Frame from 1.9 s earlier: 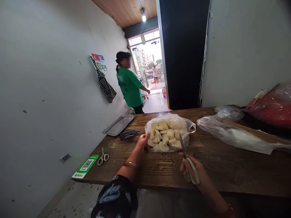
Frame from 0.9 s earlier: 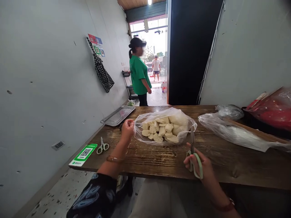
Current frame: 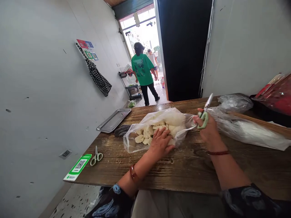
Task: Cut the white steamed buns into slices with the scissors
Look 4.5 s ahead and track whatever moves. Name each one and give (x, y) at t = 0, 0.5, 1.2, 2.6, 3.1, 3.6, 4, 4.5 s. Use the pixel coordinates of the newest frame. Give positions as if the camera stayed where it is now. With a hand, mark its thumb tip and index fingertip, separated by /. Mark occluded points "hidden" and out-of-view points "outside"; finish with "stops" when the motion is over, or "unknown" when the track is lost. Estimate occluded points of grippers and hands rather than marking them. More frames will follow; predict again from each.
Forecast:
large green-handled scissors: (205, 113) (218, 110) (221, 110) (201, 116) (205, 119) (215, 116) (225, 113) hidden
clear plastic bag of buns and slices: (158, 130) (166, 125) (162, 126) (161, 126) (165, 128) (169, 128) (169, 128) hidden
white steamed bun: hidden hidden hidden (164, 120) (161, 123) (165, 120) (156, 114) (118, 140)
white steamed bun: hidden hidden hidden hidden hidden (173, 118) (166, 119) (135, 137)
left hand: (174, 146)/(174, 140) (169, 109)/(167, 103) (177, 125)/(171, 117) (171, 119)/(164, 113) (163, 124)/(160, 119) (171, 123)/(166, 119) (160, 115)/(152, 111) (116, 137)/(115, 136)
right hand: (194, 116)/(197, 110) (202, 114)/(208, 106) (204, 113)/(212, 106) (192, 120)/(195, 114) (195, 119)/(199, 117) unknown

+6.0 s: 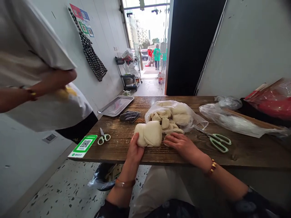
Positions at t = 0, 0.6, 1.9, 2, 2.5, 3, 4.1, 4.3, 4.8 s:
white steamed bun: (142, 135) (143, 136) (159, 112) (158, 114) (160, 118) (160, 116) (159, 115) (161, 114) (158, 112)
white steamed bun: (154, 133) (155, 133) (171, 109) (171, 111) (171, 114) (172, 114) (172, 113) (177, 112) (169, 116)
white bun slice: (167, 141) (173, 130) hidden hidden hidden hidden hidden hidden hidden
left hand: (139, 132)/(140, 129) (139, 133)/(140, 130) (164, 116)/(157, 107) (163, 117)/(157, 108) (164, 117)/(159, 110) (166, 120)/(160, 110) (165, 118)/(158, 107) (156, 113)/(157, 104) (157, 112)/(157, 107)
right hand: (174, 144)/(165, 142) (175, 134)/(172, 130) (167, 115)/(172, 102) (167, 117)/(172, 103) (168, 117)/(171, 107) (167, 119)/(174, 104) (170, 118)/(170, 110) (173, 118)/(176, 106) (172, 119)/(169, 111)

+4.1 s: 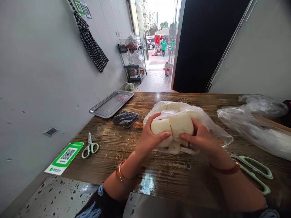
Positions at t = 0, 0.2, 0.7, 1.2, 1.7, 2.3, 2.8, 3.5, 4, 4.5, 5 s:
white steamed bun: (161, 129) (164, 131) (160, 123) (159, 120) (162, 126) (163, 128) (162, 128) (169, 132) (167, 130) (169, 133) (159, 126)
white steamed bun: (181, 126) (191, 128) (177, 133) (182, 124) (183, 126) (183, 128) (183, 128) (191, 134) (189, 134) (190, 135) (182, 126)
left hand: (170, 138)/(161, 115) (155, 134)/(159, 112) (159, 125)/(159, 114) (167, 131)/(152, 109) (173, 136)/(158, 113) (171, 133)/(163, 118) (171, 133)/(163, 118) (177, 139)/(171, 124) (175, 138)/(168, 122) (175, 140)/(169, 125) (164, 126)/(159, 117)
right hand: (178, 135)/(178, 119) (183, 137)/(190, 118) (181, 135)/(178, 127) (194, 127)/(182, 113) (173, 133)/(184, 114) (176, 131)/(180, 117) (181, 131)/(180, 116) (182, 133)/(179, 129) (179, 136)/(181, 123) (182, 135)/(181, 128) (195, 126)/(184, 111)

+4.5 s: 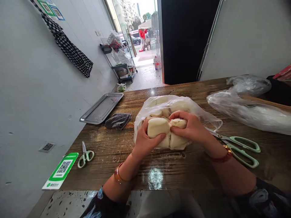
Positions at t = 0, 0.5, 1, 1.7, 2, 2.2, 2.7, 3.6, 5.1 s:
white steamed bun: (158, 128) (147, 123) (152, 122) (152, 122) (148, 123) (148, 120) (146, 125) (150, 126) hidden
white steamed bun: (179, 127) (169, 119) (172, 114) (172, 115) (173, 118) (173, 121) (168, 126) (171, 121) (169, 124)
left hand: (165, 135)/(158, 121) (151, 123)/(147, 114) (161, 130)/(151, 113) (157, 129)/(156, 116) (160, 132)/(143, 108) (157, 128)/(140, 107) (132, 117)/(142, 111) (157, 130)/(144, 111) unknown
right hand: (171, 128)/(170, 122) (178, 118)/(170, 105) (166, 123)/(173, 106) (170, 124)/(168, 111) (171, 128)/(172, 110) (173, 125)/(174, 115) (172, 128)/(167, 130) (162, 133)/(172, 104) (162, 133)/(170, 111)

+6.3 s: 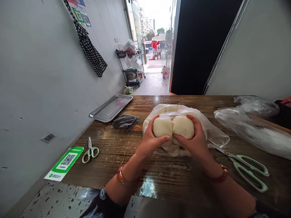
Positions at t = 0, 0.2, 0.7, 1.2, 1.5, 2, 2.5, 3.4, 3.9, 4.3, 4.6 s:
white steamed bun: (162, 128) (161, 130) (150, 123) (151, 123) (153, 125) (155, 127) (157, 130) (161, 130) (154, 132) (148, 135) (149, 136)
white steamed bun: (183, 127) (183, 129) (205, 118) (220, 137) (200, 141) (213, 154) (211, 142) (210, 140) (177, 124) (166, 128) (165, 132)
left hand: (169, 136)/(159, 116) (168, 133)/(160, 117) (147, 120)/(149, 112) (147, 120)/(149, 111) (151, 123)/(152, 113) (153, 124)/(155, 116) (157, 126)/(159, 118) (158, 130)/(161, 118) (151, 137)/(158, 118) (152, 135)/(158, 120) (151, 134)/(155, 121)
right hand: (174, 135)/(186, 116) (175, 135)/(184, 116) (211, 117)/(213, 106) (215, 141)/(232, 117) (200, 148)/(201, 125) (208, 145)/(217, 123) (214, 143)/(212, 123) (212, 141)/(214, 121) (178, 126)/(187, 111) (163, 136)/(173, 116) (175, 137)/(173, 125)

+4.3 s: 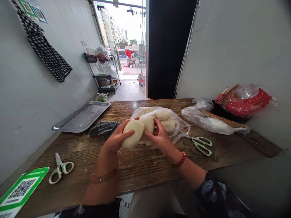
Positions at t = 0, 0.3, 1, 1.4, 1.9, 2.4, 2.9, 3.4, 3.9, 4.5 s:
white steamed bun: (133, 133) (134, 135) (138, 131) stops
white steamed bun: (147, 125) (147, 130) (151, 130) stops
white steamed bun piece: (164, 115) (164, 115) (164, 115) (164, 115) (164, 115) (164, 115) (161, 114) (177, 117) (161, 119) (166, 123)
left hand: (136, 132)/(140, 120) (135, 133)/(138, 122) (141, 126)/(141, 120) (143, 126)/(140, 119) stops
right hand: (146, 131)/(152, 116) (155, 132)/(153, 124) (167, 126)/(166, 121) (173, 117)/(172, 117) (164, 110)/(161, 110) (165, 117)/(161, 117) (158, 120)/(157, 111) (180, 122)/(173, 113) (164, 127)/(159, 122) (165, 131)/(162, 122)

